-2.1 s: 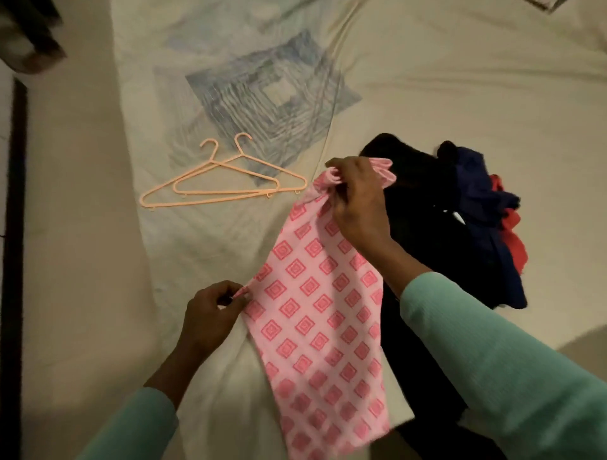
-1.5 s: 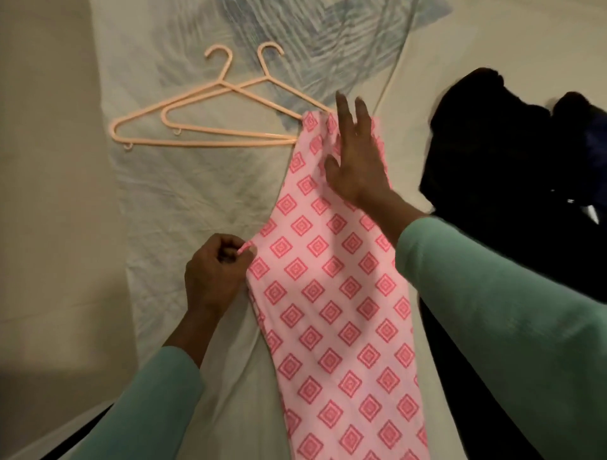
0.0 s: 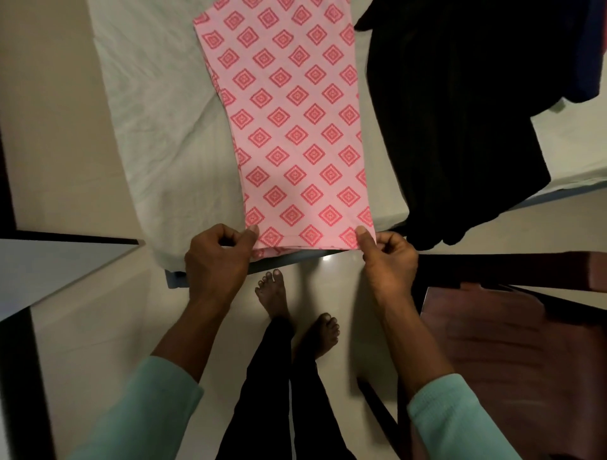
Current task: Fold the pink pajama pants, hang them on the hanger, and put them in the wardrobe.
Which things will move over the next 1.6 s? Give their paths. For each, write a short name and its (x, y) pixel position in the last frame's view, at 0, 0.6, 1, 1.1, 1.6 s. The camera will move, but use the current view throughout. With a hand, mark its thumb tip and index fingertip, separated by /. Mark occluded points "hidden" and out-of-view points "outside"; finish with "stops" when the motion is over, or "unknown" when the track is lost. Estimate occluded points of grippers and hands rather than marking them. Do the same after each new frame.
pink patterned pajama pants: (289, 109) (290, 114) (291, 103) (288, 83) (285, 81)
left hand: (255, 225)/(248, 242) (251, 240)/(246, 255) (249, 229)/(229, 229) (245, 215)/(226, 208) (226, 62)/(217, 70)
right hand: (363, 228)/(365, 243) (355, 243)/(359, 248) (358, 214)/(383, 201) (346, 193)/(375, 169) (332, 57)/(349, 61)

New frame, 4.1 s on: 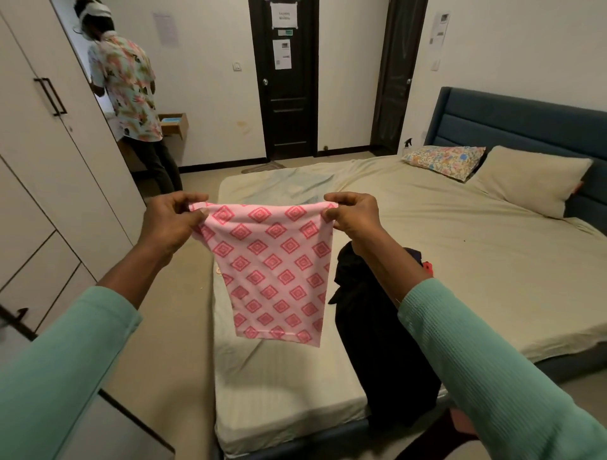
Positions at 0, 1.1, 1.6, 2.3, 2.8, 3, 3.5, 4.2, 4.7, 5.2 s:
pink patterned pajama pants: (275, 266) (304, 319) (284, 312) (283, 330) (282, 328) (287, 327) (286, 327) (292, 331) (290, 337) (285, 341)
peach plastic hanger: hidden (255, 260) (255, 260) (255, 260) (260, 262) (266, 276) (271, 286) (277, 309) (279, 315) (275, 312)
left hand: (207, 209)/(205, 198) (247, 301)/(248, 298) (247, 296)/(246, 295) (253, 277)/(252, 272) (262, 271)/(263, 269) (272, 288)/(275, 285) (271, 290)/(269, 288) (284, 341)/(290, 336) (265, 334)/(260, 329) (254, 319)/(255, 316)
right hand: (324, 212)/(326, 201) (354, 275)/(352, 275) (312, 277)/(310, 278) (298, 285)/(300, 286) (298, 286)/(299, 287) (307, 283)/(305, 283) (307, 283)/(310, 279) (317, 326)/(320, 321) (312, 330)/(322, 331) (311, 326)/(313, 327)

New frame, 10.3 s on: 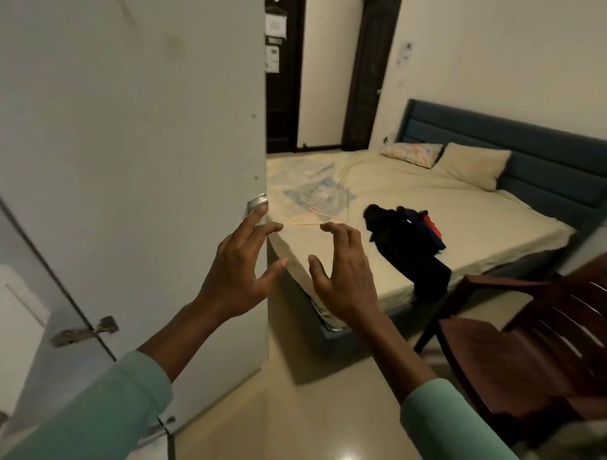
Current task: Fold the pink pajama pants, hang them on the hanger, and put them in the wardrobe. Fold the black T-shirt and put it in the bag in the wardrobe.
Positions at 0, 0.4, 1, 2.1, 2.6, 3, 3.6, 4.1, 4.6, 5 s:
black T-shirt: (408, 230) (408, 230) (408, 230) (408, 230) (406, 223) (414, 208) (424, 162) (418, 173) (406, 184) (377, 182)
left hand: (294, 259)/(286, 226) (323, 284)/(319, 262) (369, 256)/(365, 242) (391, 237)/(385, 229) (384, 242)/(381, 236) (392, 224)/(385, 219) (418, 152)/(418, 148) (422, 141)/(412, 153) (398, 158)/(395, 172) (376, 147)/(374, 166)
right hand: (311, 258)/(326, 227) (346, 290)/(363, 269) (393, 263)/(405, 251) (405, 225)/(407, 224) (408, 214)/(406, 214) (422, 193)/(419, 192) (427, 143)/(423, 144) (425, 152)/(424, 153) (405, 160)/(404, 158) (380, 157)/(378, 160)

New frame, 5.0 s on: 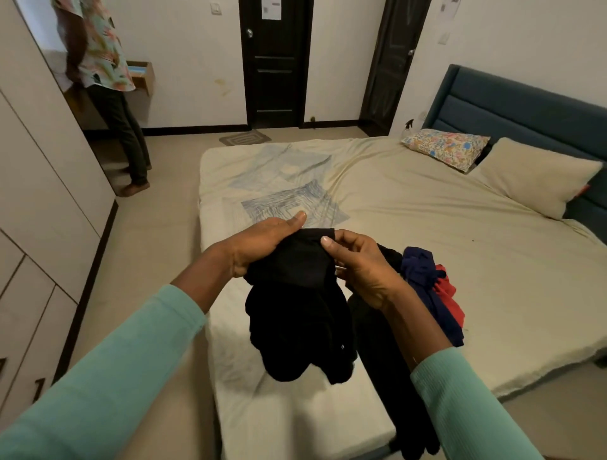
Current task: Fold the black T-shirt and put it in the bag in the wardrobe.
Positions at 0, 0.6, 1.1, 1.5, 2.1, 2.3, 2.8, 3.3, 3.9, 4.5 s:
black T-shirt: (299, 304) (289, 286) (284, 277) (339, 315) (346, 315) (331, 291) (329, 316) (310, 315) (302, 302) (331, 317)
left hand: (308, 213)/(309, 247) (246, 193)/(259, 206) (300, 189)/(297, 200) (378, 244)/(365, 191) (366, 204)/(354, 217) (361, 192)/(352, 202) (352, 277)/(347, 276) (319, 248)/(324, 250) (313, 243)/(319, 246) (292, 249)/(285, 255)
right hand: (318, 239)/(315, 241) (303, 216)/(303, 219) (358, 232)/(356, 224) (367, 223)/(359, 212) (386, 296)/(374, 287) (388, 300)/(381, 301) (353, 244)/(343, 255) (368, 282)/(347, 306) (344, 267)/(342, 281) (450, 236)/(449, 239)

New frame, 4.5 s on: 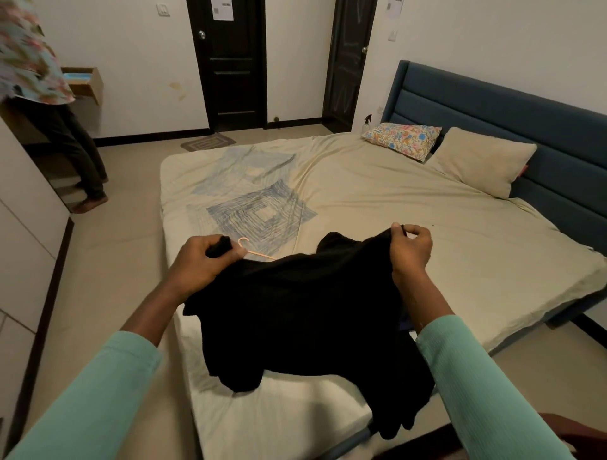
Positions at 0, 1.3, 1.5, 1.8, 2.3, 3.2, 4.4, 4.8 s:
black T-shirt: (294, 313) (353, 308) (348, 318) (288, 330) (239, 342) (249, 347) (262, 366) (260, 363)
left hand: (247, 251)/(241, 257) (334, 278)/(334, 289) (290, 289)/(288, 301) (195, 302)/(192, 314) (165, 323)/(167, 329) (184, 320)/(166, 327) (223, 326)/(216, 338) (222, 322)/(212, 333)
right hand: (398, 223)/(398, 227) (450, 203)/(449, 202) (408, 186)/(406, 191) (309, 222)/(308, 227) (267, 263)/(269, 266) (275, 268)/(275, 266) (280, 279)/(285, 281) (275, 274)/(287, 277)

